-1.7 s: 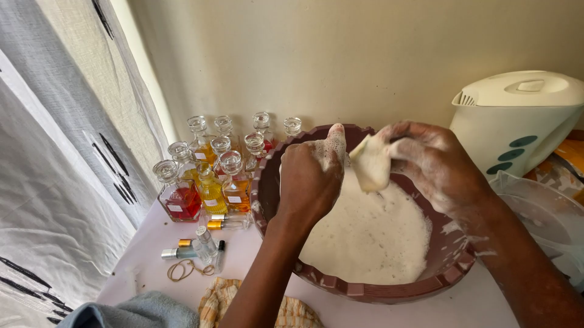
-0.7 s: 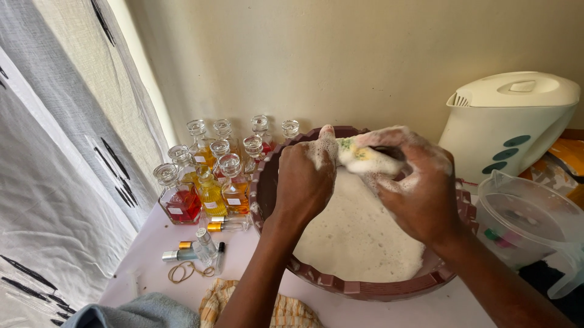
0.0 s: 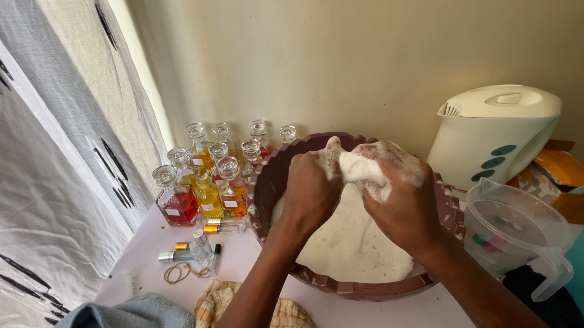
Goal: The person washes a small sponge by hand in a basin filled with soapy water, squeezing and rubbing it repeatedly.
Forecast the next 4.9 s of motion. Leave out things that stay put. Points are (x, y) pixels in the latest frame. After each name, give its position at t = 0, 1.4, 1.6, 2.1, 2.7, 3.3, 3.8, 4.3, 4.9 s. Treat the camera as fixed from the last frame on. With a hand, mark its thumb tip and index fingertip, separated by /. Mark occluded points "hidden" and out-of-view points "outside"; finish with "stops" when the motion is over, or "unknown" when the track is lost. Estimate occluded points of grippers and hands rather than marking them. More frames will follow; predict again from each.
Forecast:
yellow and green sponge: (360, 167) (363, 167) (362, 171) (362, 171) (347, 164) (357, 157) (373, 146) (379, 139) (377, 146)
left hand: (331, 156)/(332, 182) (330, 155)/(330, 174) (335, 139)/(336, 183) (331, 150)/(329, 185) (326, 150)/(331, 172) (323, 160)/(340, 162) (321, 131)/(355, 150) (352, 131)/(363, 164) (358, 142)/(355, 146)
right hand: (363, 177)/(367, 162) (359, 178)/(360, 149) (359, 183)/(358, 158) (355, 185)/(362, 159) (365, 175)/(355, 155) (362, 174)/(363, 143) (383, 148)/(375, 124) (385, 134)/(391, 124) (395, 154)/(392, 126)

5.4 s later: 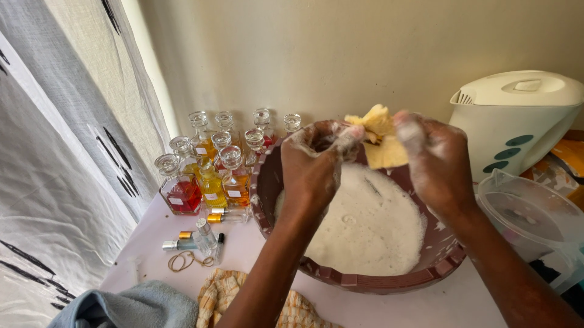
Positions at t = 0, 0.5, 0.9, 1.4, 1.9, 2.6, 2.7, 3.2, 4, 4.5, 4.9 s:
yellow and green sponge: (381, 138) (367, 146) (370, 164) (359, 155) (376, 162) (369, 162) (360, 149) (384, 130) (351, 160) (348, 168) (344, 158)
small glass vial with gold cap: (360, 134) hidden hidden hidden hidden hidden hidden (350, 150) (337, 153) (333, 151) (330, 150)
left hand: (370, 126)/(353, 125) (362, 131)/(361, 130) (347, 152)/(335, 157) (337, 135)/(335, 167) (359, 133)/(344, 175) (351, 170)/(347, 168) (335, 144)/(335, 155) (333, 123)/(318, 172) (319, 121)/(323, 161) (328, 124)/(313, 170) (321, 121)/(314, 133)
right hand: (407, 121)/(395, 145) (371, 151)/(372, 133) (387, 155)/(372, 146) (376, 161)/(371, 154) (372, 152)/(377, 171) (364, 162)/(375, 166) (365, 168)/(369, 137) (400, 119)/(382, 116) (354, 161)/(372, 190) (350, 170)/(357, 149) (358, 153)/(345, 138)

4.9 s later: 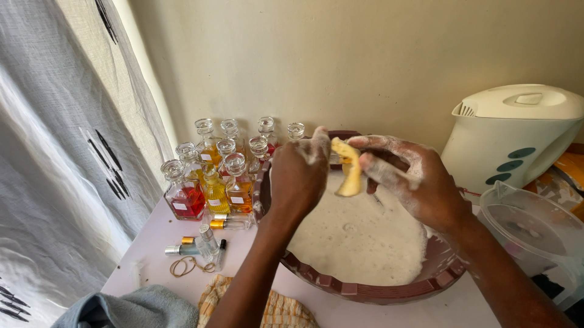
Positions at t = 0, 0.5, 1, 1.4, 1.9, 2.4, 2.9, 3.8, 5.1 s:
yellow and green sponge: (348, 167) (373, 147) (353, 174) (351, 170) (364, 171) (388, 160) (394, 179) (389, 184) (386, 189)
small glass vial with gold cap: (334, 159) (341, 157) (338, 158) (336, 158) (340, 162) (330, 131) (333, 137) hidden hidden
left hand: (326, 130)/(318, 142) (323, 131)/(312, 174) (327, 131)/(328, 174) (325, 134)/(327, 177) (332, 135)/(328, 180) (323, 123)/(337, 154) (339, 149)/(346, 150) (326, 217)/(321, 208) (362, 238)/(360, 233)
right hand: (361, 162)/(349, 147) (412, 126)/(382, 129) (359, 161)/(354, 181) (348, 177)/(358, 156) (352, 177)/(350, 155) (370, 160)/(377, 140) (388, 182)/(381, 155) (387, 188)/(374, 168) (381, 195)/(375, 173)

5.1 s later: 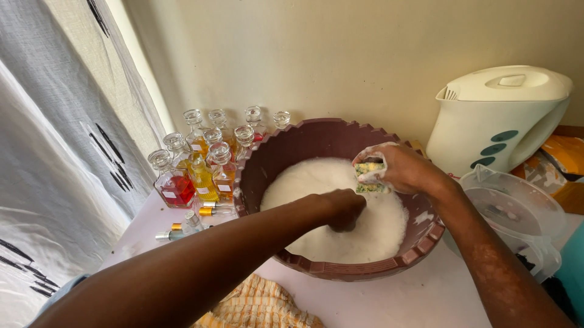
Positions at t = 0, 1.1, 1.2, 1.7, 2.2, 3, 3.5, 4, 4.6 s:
yellow and green sponge: (370, 176) (347, 135) (334, 138) (337, 148) (338, 144) (340, 159) (341, 169) (342, 168) (348, 166)
left hand: (349, 224)/(348, 220) (328, 125)/(336, 148) (327, 127)/(336, 141) (319, 109)/(320, 147) (320, 117)/(325, 144) (322, 134)/(334, 131) (326, 141)/(332, 129) (325, 128)/(337, 138) (319, 117)/(343, 134)
right hand: (363, 181)/(359, 161) (344, 153)/(351, 114) (336, 156)/(339, 121) (340, 148)/(354, 147) (336, 153)/(345, 120) (325, 160)/(320, 152) (348, 174)/(331, 150) (340, 170)/(333, 155) (328, 164)/(333, 159)

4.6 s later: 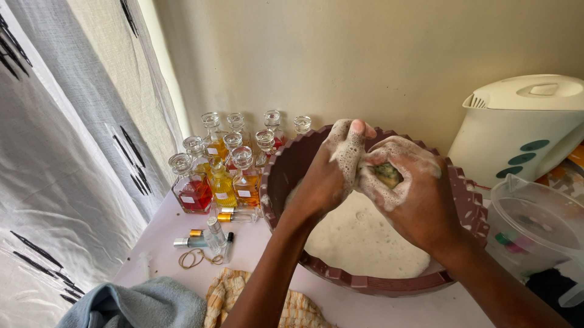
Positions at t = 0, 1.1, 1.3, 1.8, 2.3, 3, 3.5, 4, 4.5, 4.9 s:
yellow and green sponge: (384, 173) (373, 165) (390, 168) (381, 184) (349, 158) (376, 167) (375, 161) (376, 179) (366, 160) (383, 165)
small clear glass vial: hidden hidden (360, 161) (346, 159) (332, 157) (341, 157) (347, 158) hidden hidden hidden
left hand: (357, 121)/(375, 139) (337, 115)/(366, 125) (350, 119)/(371, 133) (351, 140)/(370, 133) (332, 122)/(343, 119) (343, 153)/(368, 122) (343, 117)/(362, 142) (340, 153)/(339, 164) (351, 152)/(350, 161) (344, 157)/(350, 164)
right hand: (361, 171)/(368, 165) (349, 173)/(353, 148) (369, 158)/(365, 156) (374, 174)/(382, 165) (343, 185)/(341, 143) (375, 169)/(368, 149) (374, 177)/(362, 147) (364, 160)/(362, 150) (365, 162)/(361, 147) (376, 173)/(372, 150)

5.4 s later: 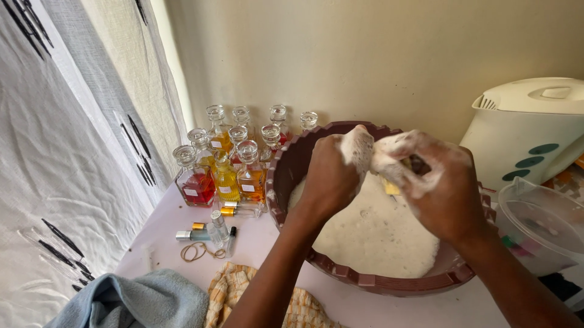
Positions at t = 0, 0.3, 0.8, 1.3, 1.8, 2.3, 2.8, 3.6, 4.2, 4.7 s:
yellow and green sponge: (392, 175) (375, 163) (394, 173) (370, 160) (393, 165) (379, 158) (401, 186) (398, 158) (381, 161) (390, 161)
left hand: (347, 168)/(342, 169) (360, 157)/(357, 169) (362, 131)/(358, 172) (356, 152)/(359, 157) (357, 130)/(344, 168) (337, 152)/(345, 158) (368, 136)/(354, 175) (367, 134)/(340, 159) (341, 171)/(334, 177) (362, 143)/(347, 169)
right hand: (392, 172)/(392, 158) (370, 156)/(370, 149) (391, 169)/(388, 160) (357, 177)/(358, 142) (377, 177)/(373, 174) (379, 165)/(381, 137) (386, 172)/(388, 158) (381, 161)/(388, 144) (380, 175)/(391, 138) (381, 173)/(380, 163)

